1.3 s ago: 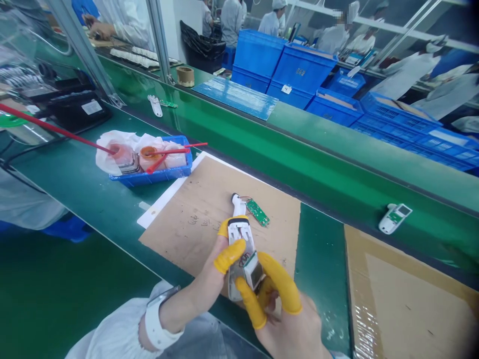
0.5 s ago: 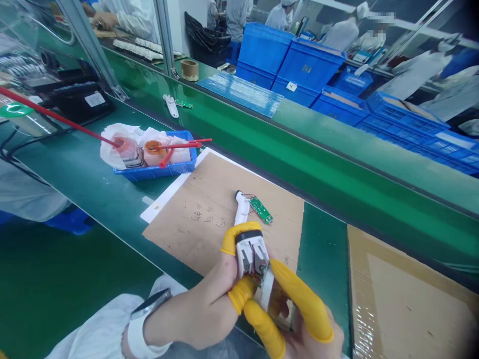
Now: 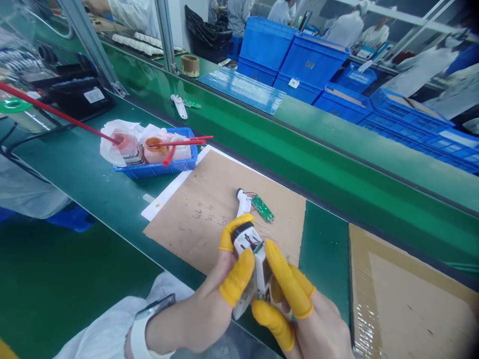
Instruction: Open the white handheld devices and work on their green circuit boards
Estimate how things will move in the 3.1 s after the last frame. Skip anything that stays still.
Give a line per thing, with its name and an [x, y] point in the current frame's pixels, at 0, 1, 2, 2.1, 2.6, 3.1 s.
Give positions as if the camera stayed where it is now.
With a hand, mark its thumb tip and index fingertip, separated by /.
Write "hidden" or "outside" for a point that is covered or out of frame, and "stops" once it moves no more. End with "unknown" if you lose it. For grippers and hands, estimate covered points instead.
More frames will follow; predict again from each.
white handheld device with green circuit board: [250, 267] [257, 287] [260, 230] [269, 214] [316, 154] [327, 159]
white handheld device with green circuit board: [180, 106] [180, 106] [180, 106] [180, 106] [180, 106] [226, 98]
left hand: [249, 248]/[263, 236] [279, 246]/[272, 237] [264, 227]/[261, 220] [255, 216]/[250, 205] [232, 222]/[233, 211] [201, 210]/[204, 204]
right hand: [261, 310]/[279, 259] [269, 269]/[265, 250] [255, 247]/[246, 246] [264, 216]/[260, 219] [300, 145]/[307, 143] [225, 143]/[230, 144]

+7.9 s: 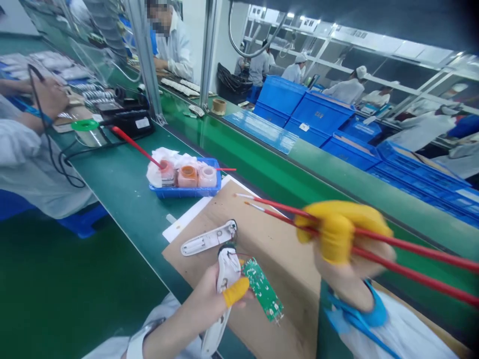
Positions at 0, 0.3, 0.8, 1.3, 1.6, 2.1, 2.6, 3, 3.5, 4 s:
white handheld device with green circuit board: [222, 299] [206, 295] [210, 297] [238, 294] [249, 306] [258, 321] [262, 297] [261, 316] [264, 306] [265, 316]
pair of red-handled brushes: [352, 241] [229, 145] [218, 185] [222, 187] stops
left hand: [257, 281]/[247, 267] [214, 273]/[224, 284] [224, 268]/[221, 272] [253, 270]/[250, 268] [265, 276]/[257, 277] [276, 287]/[259, 286] [269, 272]/[266, 275] [272, 303]/[274, 285] [270, 300]/[290, 294] [265, 283]/[271, 273]
right hand: [318, 215]/[308, 212] [202, 154]/[203, 158] [212, 193]/[211, 179] [271, 284]/[256, 295] [282, 298]/[266, 295] [268, 332]/[269, 303] [276, 338]/[280, 310] [272, 336]/[275, 303] [274, 352]/[271, 318] [279, 335]/[276, 305]

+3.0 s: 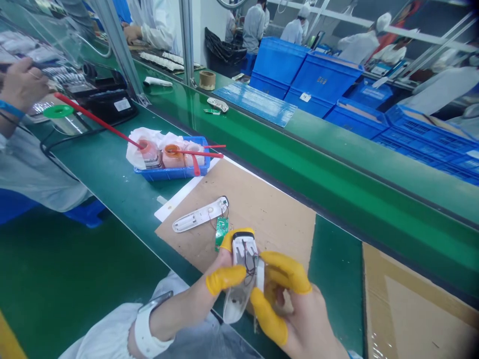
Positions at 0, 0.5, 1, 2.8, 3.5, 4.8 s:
white handheld device with green circuit board: [242, 276] [245, 268] [245, 277] [255, 262] [319, 174] [380, 181]
white handheld device with green circuit board: [201, 214] [201, 214] [201, 214] [201, 214] [211, 210] [228, 230]
white handheld device with green circuit board: [218, 104] [218, 104] [218, 104] [218, 104] [218, 104] [291, 134]
left hand: [249, 263]/[256, 249] [247, 260]/[270, 255] [243, 246]/[255, 239] [263, 235]/[264, 247] [219, 207]/[212, 201] [233, 231]/[231, 235]
right hand: [252, 291]/[257, 265] [256, 305]/[253, 278] [258, 290]/[258, 266] unknown

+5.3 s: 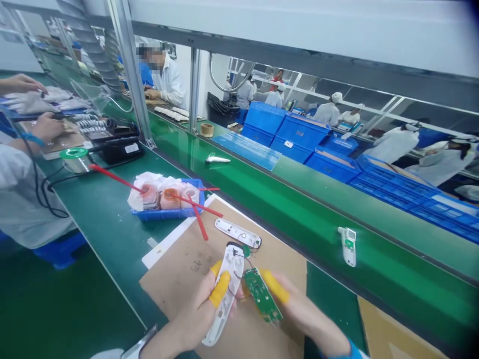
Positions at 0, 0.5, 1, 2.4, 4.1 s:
white handheld device with green circuit board: [224, 294] [225, 324] [234, 321] [229, 325] [241, 339]
left hand: [232, 277]/[235, 288] [238, 290]/[243, 302] [241, 286]/[248, 284] [235, 293]/[254, 283] [249, 279]/[253, 294]
right hand: [257, 268]/[244, 280] [254, 326]/[247, 311] [248, 354]/[255, 325] [246, 346]/[249, 297] outside/[256, 348]

